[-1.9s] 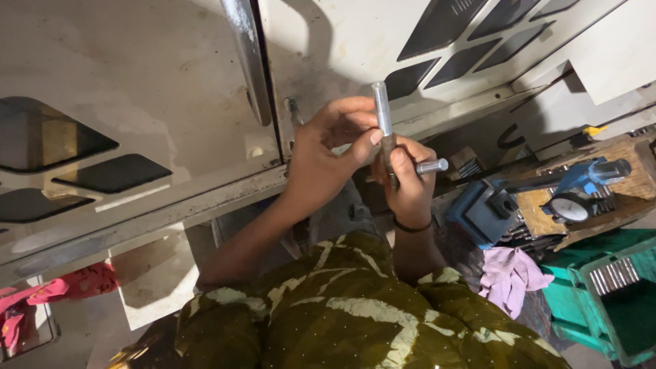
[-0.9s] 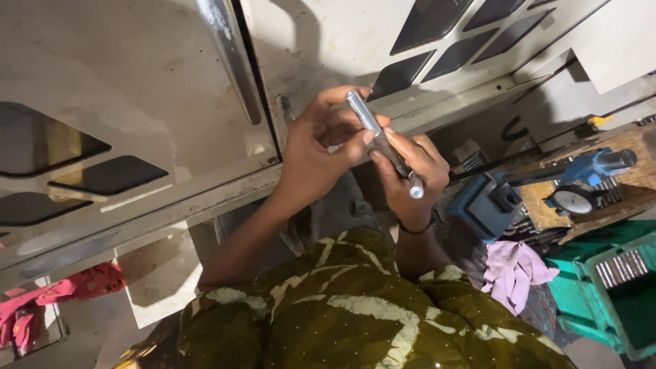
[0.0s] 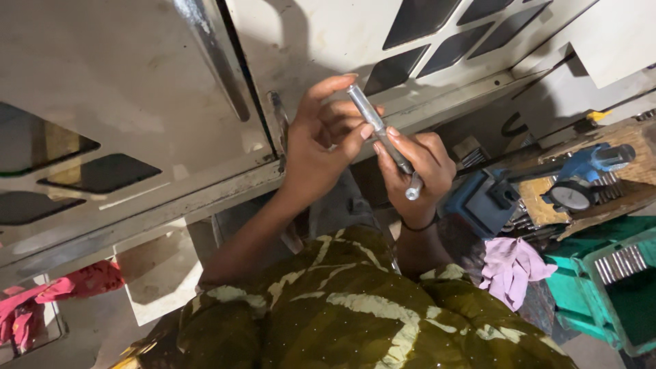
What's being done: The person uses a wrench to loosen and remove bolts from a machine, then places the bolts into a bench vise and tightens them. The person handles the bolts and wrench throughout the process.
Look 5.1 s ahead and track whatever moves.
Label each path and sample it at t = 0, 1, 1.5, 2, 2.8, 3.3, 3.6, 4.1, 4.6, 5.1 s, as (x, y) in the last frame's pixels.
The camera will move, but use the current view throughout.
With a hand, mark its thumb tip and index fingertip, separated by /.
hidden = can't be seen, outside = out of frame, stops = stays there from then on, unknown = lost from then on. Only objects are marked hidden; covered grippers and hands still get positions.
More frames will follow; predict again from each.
steel shaft with polished end: (379, 129) (378, 131) (367, 134) (375, 134) (378, 145) (377, 144) (374, 144) (371, 144) (390, 139) (381, 138)
steel shaft with polished end: (415, 184) (413, 189) (407, 177) (426, 172) (466, 151) (421, 176) (420, 179) (416, 186) (428, 184) (421, 178)
left hand: (366, 130)/(348, 78) (361, 132)/(346, 84) (363, 139)/(347, 99) (371, 146)/(360, 111) (367, 142)/(355, 98) (363, 145)/(353, 92) (364, 144)/(353, 97) (363, 145)/(352, 101) (332, 136)/(322, 110) (379, 144)/(394, 132)
right hand: (378, 143)/(393, 131) (379, 145)/(392, 135) (369, 159)/(390, 136) (383, 152)/(398, 139) (448, 128)/(440, 125) (392, 160)/(379, 155) (387, 163)/(383, 148) (381, 167)/(387, 148) (396, 158)/(402, 143) (393, 159)/(389, 148)

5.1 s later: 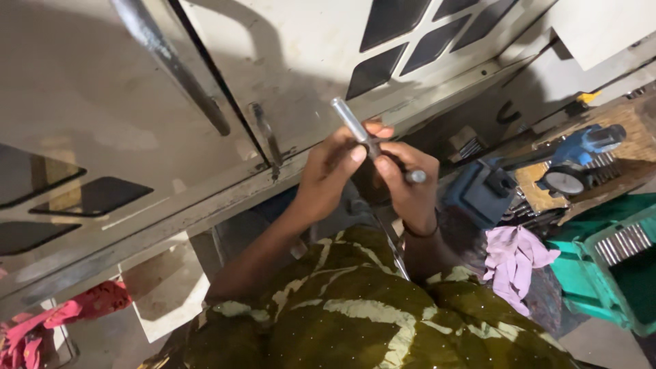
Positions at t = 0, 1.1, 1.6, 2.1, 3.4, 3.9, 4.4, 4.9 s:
steel shaft with polished end: (365, 140) (323, 135) (331, 139) (328, 133) (396, 174) (396, 212) (398, 203) (410, 199)
steel shaft with polished end: (410, 176) (387, 151) (387, 150) (403, 152) (458, 201) (448, 189) (530, 180) (512, 167)
left hand: (362, 147)/(377, 133) (350, 149)/(348, 143) (348, 149)/(355, 152) (361, 149)/(355, 126) (373, 152)/(397, 161) (383, 187)/(407, 190) (397, 190)/(403, 196) (410, 194)/(414, 193)
right hand: (380, 160)/(376, 148) (415, 124)/(386, 128) (410, 122)/(388, 131) (440, 115)/(413, 130) (460, 199)/(464, 204) (459, 186)/(459, 171) (506, 178)/(519, 170) (497, 171)/(503, 163)

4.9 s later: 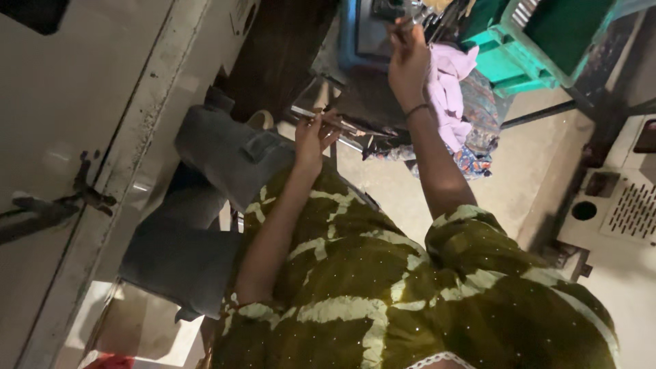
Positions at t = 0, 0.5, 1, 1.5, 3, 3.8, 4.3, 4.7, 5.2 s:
steel shaft with polished end: (321, 119) (331, 114) (332, 118) (332, 117) (321, 112) (429, 39) (417, 35) hidden hidden
steel shaft with polished end: (410, 23) (404, 15) (402, 13) (395, 15) (334, 135) (319, 125) stops
left hand: (317, 114)/(321, 108) (317, 105)/(333, 105) (316, 109)/(333, 108) (315, 109)/(333, 107) (317, 109)/(322, 93) (314, 108)/(322, 94) (317, 112)/(328, 97) stops
right hand: (396, 37)/(399, 22) (394, 22)/(397, 18) (396, 16)/(395, 11) (395, 14)/(396, 9) (334, 120)/(334, 112) (438, 33)/(419, 34) (402, 32)/(416, 27) (401, 33)/(405, 32) (400, 32)/(412, 29)

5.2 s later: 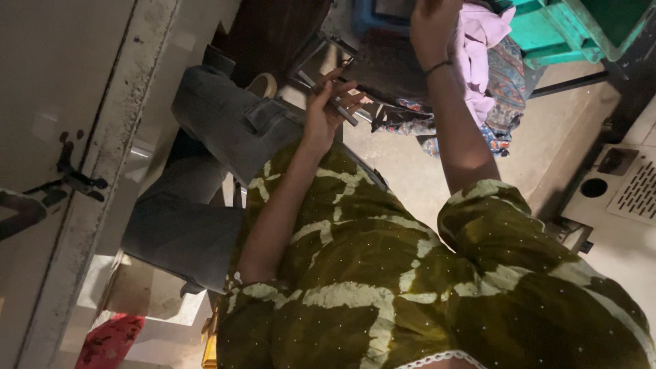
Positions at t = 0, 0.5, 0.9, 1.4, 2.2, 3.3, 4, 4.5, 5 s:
steel shaft with polished end: hidden hidden hidden hidden outside (387, 47) (353, 74) (342, 71) (353, 49)
steel shaft with polished end: (330, 99) (333, 100) (333, 97) (326, 96) (333, 96) (328, 97) (322, 63) (317, 68) (317, 68)
left hand: (327, 82)/(340, 71) (324, 78)/(343, 71) (314, 77)/(341, 72) (292, 76)/(332, 67) (305, 76)/(337, 69) (311, 78)/(331, 70) (329, 77)/(344, 83) (325, 75)/(339, 86) (330, 77)/(332, 70)
right hand: outside outside/(429, 2) outside (395, 26)/(405, 11) outside (382, 60)/(390, 47) (344, 100)/(347, 94) (333, 93)/(341, 87) (346, 73)/(361, 76)

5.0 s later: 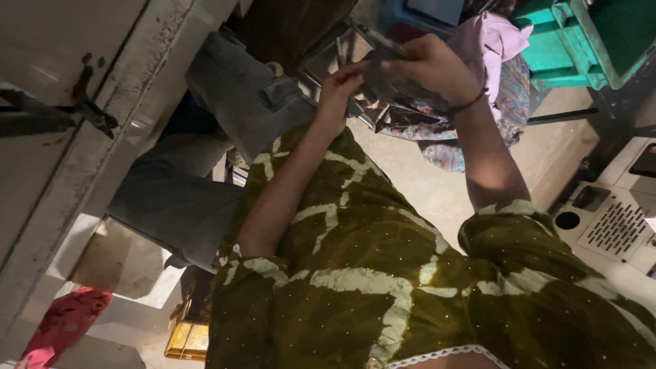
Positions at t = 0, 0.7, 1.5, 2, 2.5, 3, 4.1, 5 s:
steel shaft with polished end: (396, 48) (386, 63) (369, 83) (369, 86) (368, 87) (369, 87) (384, 61) (439, 37)
steel shaft with polished end: (350, 61) (350, 61) (354, 63) (352, 61) (353, 63) (354, 66) (356, 67) (389, 69)
dark metal snap gauge: (373, 84) (357, 96) (350, 104) (350, 104) (349, 103) (352, 104) (349, 100) (351, 97)
left hand: (364, 72)/(366, 66) (342, 62)/(362, 85) (334, 59)/(356, 89) (337, 59)/(352, 91) (338, 58)/(351, 91) (341, 63)/(358, 92) (343, 60)/(356, 86) (342, 58)/(366, 84)
right hand: (385, 70)/(396, 76) (371, 65)/(375, 75) (380, 87)/(374, 80) (366, 91)/(364, 80) (370, 89)/(369, 90) (370, 88)/(367, 83) (372, 67)/(366, 72) (418, 45)/(415, 49)

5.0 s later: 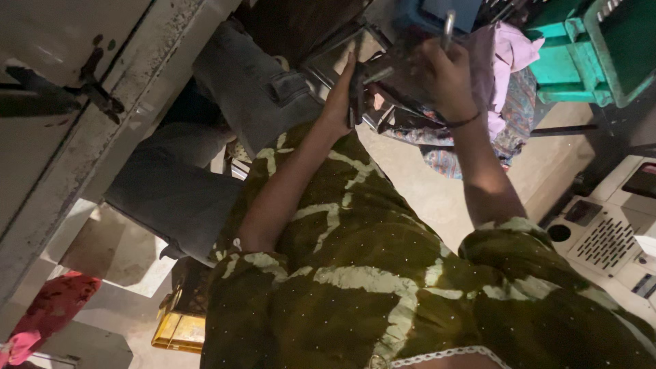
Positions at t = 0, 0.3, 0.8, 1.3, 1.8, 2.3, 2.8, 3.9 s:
steel shaft with polished end: (447, 41) (448, 69) (413, 83) (391, 81) (394, 77) (388, 77) (392, 67) (434, 66)
steel shaft with polished end: (395, 70) (407, 83) (396, 95) (374, 94) (377, 88) (377, 91) (382, 69) (425, 67)
dark metal snap gauge: (356, 95) (358, 97) (356, 96) (356, 103) (357, 101) (361, 102) (354, 90) (362, 81)
left hand: (350, 56)/(371, 84) (354, 56)/(367, 82) (348, 56)/(362, 84) (351, 56)/(360, 84) (354, 56)/(367, 86) (357, 61)/(375, 72) (337, 59)/(356, 72) (367, 73)/(371, 74)
right hand: (426, 47)/(422, 51) (430, 81)/(420, 78) (407, 93)/(405, 98) (380, 97)/(373, 101) (380, 92)/(380, 97) (380, 90)/(375, 88) (369, 87)/(373, 85) (413, 83)/(417, 90)

